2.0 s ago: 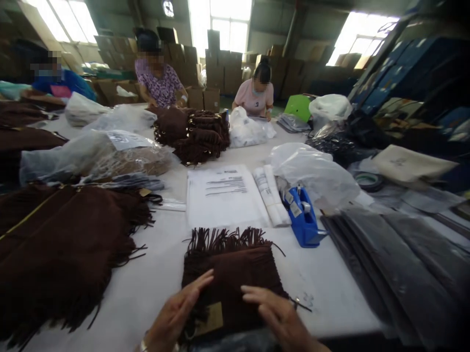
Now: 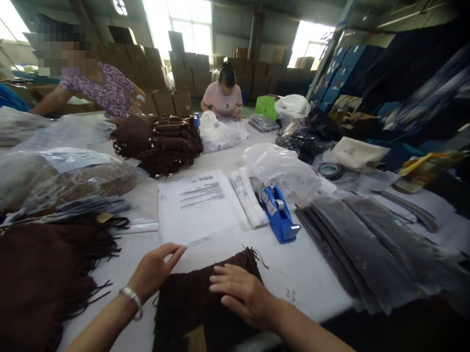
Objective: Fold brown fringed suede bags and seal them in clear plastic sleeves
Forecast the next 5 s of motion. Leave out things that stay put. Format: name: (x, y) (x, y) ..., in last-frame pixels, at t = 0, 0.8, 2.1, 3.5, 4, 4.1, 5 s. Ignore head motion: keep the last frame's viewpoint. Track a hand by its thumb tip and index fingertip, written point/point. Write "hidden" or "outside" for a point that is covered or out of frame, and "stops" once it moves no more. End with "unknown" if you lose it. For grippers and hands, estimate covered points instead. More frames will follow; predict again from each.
brown fringed suede bag: (206, 303) (192, 287) (177, 291) (177, 291) (173, 314) (179, 316) outside
clear printed plastic sleeve: (200, 204) (201, 208) (201, 207) (209, 228) (207, 245) (210, 259) (217, 322)
left hand: (186, 254)/(188, 253) (192, 232)/(188, 236) (187, 213)/(183, 221) (179, 251)/(180, 253) (154, 287)/(169, 282) (149, 309)/(166, 300) outside
right hand: (222, 308)/(209, 294) (211, 288)/(201, 287) (204, 220)/(211, 231) (256, 244)/(245, 246) (258, 258)/(255, 259) (263, 268)/(258, 267) (300, 326)/(287, 299)

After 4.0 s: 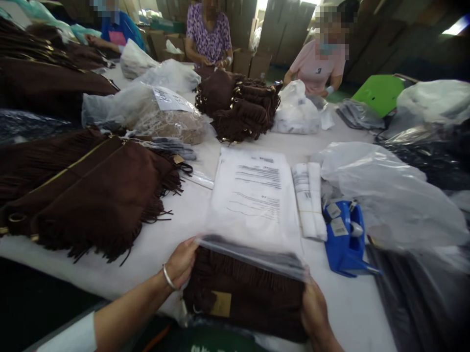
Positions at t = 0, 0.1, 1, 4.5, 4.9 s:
brown fringed suede bag: (246, 290) (248, 294) outside (289, 228) (289, 228)
clear printed plastic sleeve: (251, 223) (251, 238) (252, 307) (288, 223) (288, 223)
left hand: (207, 236)/(215, 238) (200, 251)/(210, 250) (160, 327)/(170, 292) unknown
right hand: (305, 269)/(294, 263) (308, 282)/(296, 273) outside/(335, 336) unknown

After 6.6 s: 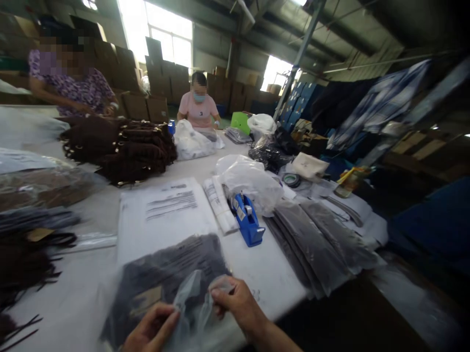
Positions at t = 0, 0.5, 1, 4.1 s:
clear printed plastic sleeve: (167, 286) (167, 286) (167, 286) (172, 305)
small clear plastic bag: (189, 303) (194, 299) (199, 294) (173, 291)
right hand: (215, 291)/(213, 290) (254, 174)/(252, 176) (217, 297)/(211, 280) (233, 314)/(216, 307)

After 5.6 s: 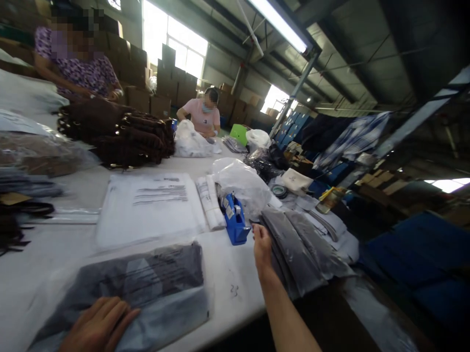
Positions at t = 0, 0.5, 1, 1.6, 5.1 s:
brown fringed suede bag: hidden hidden (134, 304) (124, 313) hidden
clear printed plastic sleeve: hidden hidden (134, 308) (119, 319) hidden
small clear plastic bag: hidden hidden (140, 282) (135, 290) hidden
piece of clear tape: (250, 227) (247, 234) (249, 236) (152, 276) hidden
right hand: (253, 228)/(247, 228) (255, 234)/(251, 236) (251, 238)/(256, 227) (167, 306)/(153, 271) unknown

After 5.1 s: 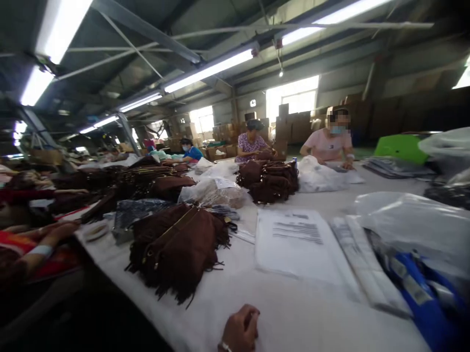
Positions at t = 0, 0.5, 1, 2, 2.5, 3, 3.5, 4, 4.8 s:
brown fringed suede bag: (192, 242) (192, 244) (228, 252) (322, 342) (328, 340) (331, 341) (326, 337) (332, 342) (332, 343)
left hand: (255, 313)/(259, 316) (188, 231)/(185, 229) (219, 229)/(220, 231) (255, 343)/(256, 342) (255, 322)/(261, 322) (239, 285)/(247, 284) (231, 282)/(239, 282) outside (243, 290)/(243, 277)

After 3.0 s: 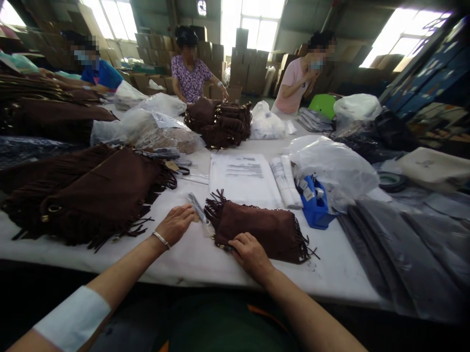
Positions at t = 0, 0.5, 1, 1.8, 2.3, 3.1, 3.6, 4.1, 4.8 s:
left hand: (191, 218)/(199, 216) (182, 217)/(190, 216) (234, 263)/(230, 272) (194, 222)/(194, 212) (190, 221)/(197, 218) (227, 224)/(241, 221) (191, 236)/(192, 238) (206, 222)/(225, 221) (251, 244)/(259, 230)

